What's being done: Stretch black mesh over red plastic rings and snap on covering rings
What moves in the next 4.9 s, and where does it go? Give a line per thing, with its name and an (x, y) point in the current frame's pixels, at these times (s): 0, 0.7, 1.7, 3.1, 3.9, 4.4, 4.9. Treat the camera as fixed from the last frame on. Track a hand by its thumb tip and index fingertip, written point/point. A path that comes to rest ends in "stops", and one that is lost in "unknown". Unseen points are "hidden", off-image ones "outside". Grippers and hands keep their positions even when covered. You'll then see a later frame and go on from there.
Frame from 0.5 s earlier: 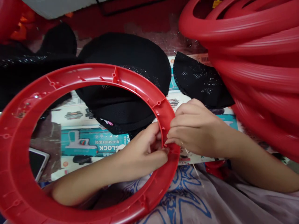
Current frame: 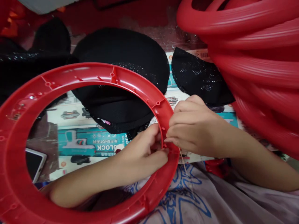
red plastic ring: (84, 145) (83, 156) (78, 161) (82, 159) stops
thin wire light string: (181, 156) (205, 129) (195, 126) (205, 133) (184, 129) (181, 126) (166, 135)
left hand: (168, 150)/(172, 138) (169, 158)/(174, 146) (167, 141)/(168, 125) (172, 140)/(170, 124) (172, 164)/(173, 140) (176, 143)/(170, 122) (167, 160)/(168, 148)
right hand: (165, 133)/(176, 138) (166, 129)/(167, 135) (166, 126)/(163, 132) (170, 127)/(165, 133) (170, 130)/(167, 137) (166, 129)/(162, 133) (170, 129)/(166, 135)

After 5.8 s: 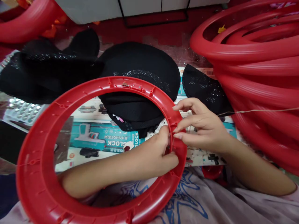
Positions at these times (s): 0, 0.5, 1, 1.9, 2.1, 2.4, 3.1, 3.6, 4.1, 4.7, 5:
red plastic ring: (101, 154) (103, 153) (104, 152) (100, 156) (101, 155) (100, 156) (107, 151) (107, 151) (102, 152) (101, 154) (99, 155)
thin wire light string: (222, 114) (215, 109) (211, 104) (200, 106) (176, 132) (201, 130) (210, 112) (207, 111) (204, 112) (178, 138) (199, 164)
left hand: (177, 153)/(176, 138) (175, 158)/(174, 148) (177, 159)/(177, 147) (177, 160)/(178, 143) (177, 160)/(177, 147) (178, 161)/(177, 147) (185, 162)/(185, 142) (180, 159)/(180, 142) (178, 164)/(180, 143) (178, 162)/(178, 145) (178, 158)/(175, 146)
right hand: (177, 132)/(174, 134) (179, 129)/(175, 134) (179, 130)/(177, 134) (176, 130)/(176, 134) (180, 130)/(178, 134) (181, 130)/(178, 134) (180, 127)/(181, 132) (178, 127)/(179, 132) (177, 124)/(177, 126) (182, 141)/(185, 141) (182, 153)/(182, 155)

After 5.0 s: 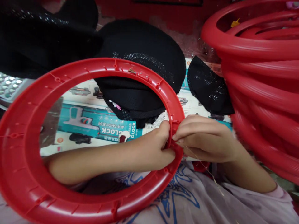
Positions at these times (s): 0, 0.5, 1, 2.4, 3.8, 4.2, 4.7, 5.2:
red plastic ring: (91, 141) (91, 140) (96, 139) (96, 137) (112, 144) (110, 148) (90, 139) (101, 136)
thin wire light string: (196, 159) (211, 154) (210, 145) (201, 130) (180, 121) (177, 119) (173, 131) (175, 134)
left hand: (175, 151)/(172, 140) (174, 149)/(174, 137) (177, 149)/(175, 140) (173, 149)/(171, 140) (187, 169)/(185, 143) (188, 128)/(180, 118) (174, 142)/(175, 131) (173, 156)/(173, 144)
right hand: (181, 146)/(181, 149) (179, 134)/(181, 139) (181, 127)/(181, 130) (176, 126)/(176, 129) (184, 113)/(183, 116) (182, 114)/(182, 119) (181, 127)/(179, 130) (186, 128)/(182, 135)

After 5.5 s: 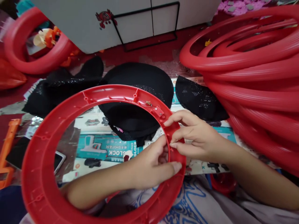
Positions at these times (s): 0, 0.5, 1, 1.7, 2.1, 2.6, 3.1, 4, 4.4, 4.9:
red plastic ring: (103, 157) (101, 158) (103, 158) (105, 157) (101, 162) (100, 161) (102, 157) (100, 161) (106, 166) (133, 165)
thin wire light string: (169, 147) (168, 148) (171, 148) (174, 148) (170, 141) (168, 143) (172, 142) (169, 141) hidden hidden
left hand: (181, 164)/(181, 146) (171, 163)/(181, 146) (173, 173)/(179, 164) (177, 175)/(186, 162) (181, 155)/(179, 144) (174, 161)/(175, 147) (175, 170)/(174, 158) (176, 163)/(176, 150) (177, 166)/(175, 154) (180, 179)/(180, 162)
right hand: (176, 142)/(174, 148) (173, 143)/(171, 147) (174, 143)/(173, 148) (176, 142)/(178, 148) (175, 137)/(173, 143) (172, 146)/(166, 143) (174, 140)/(174, 142) (171, 140)/(171, 143) (174, 141)/(171, 143) (179, 148)/(174, 145)

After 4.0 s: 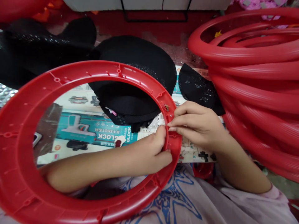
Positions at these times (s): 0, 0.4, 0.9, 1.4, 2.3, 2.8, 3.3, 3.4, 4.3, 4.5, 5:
red plastic ring: (87, 143) (91, 150) (117, 155) (103, 163) (141, 204) (102, 187) (65, 157) (76, 155) (125, 123) stops
black mesh disc with Throw Ball logo: (134, 77) (134, 77) (134, 77) (134, 77) (134, 77) (134, 77) (133, 85) (137, 85) (180, 78) (198, 72) hidden
left hand: (172, 151)/(172, 138) (173, 153)/(171, 142) (175, 165)/(175, 150) (179, 147)/(176, 126) unknown
right hand: (172, 127)/(170, 130) (175, 128)/(171, 130) (177, 136)/(173, 133) (186, 110)/(183, 105) (147, 98)/(144, 90) unknown

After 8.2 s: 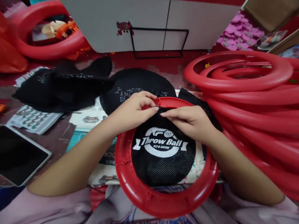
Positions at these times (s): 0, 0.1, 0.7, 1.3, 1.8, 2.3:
left hand: (158, 108)/(156, 114) (157, 107)/(155, 112) (153, 105)/(152, 110) (154, 104)/(150, 111) (149, 108)/(146, 110) (162, 104)/(161, 109)
right hand: (168, 117)/(158, 116) (170, 114)/(158, 113) (169, 114)/(158, 109) (171, 112)/(159, 108) (170, 116)/(161, 115) (175, 112)/(165, 108)

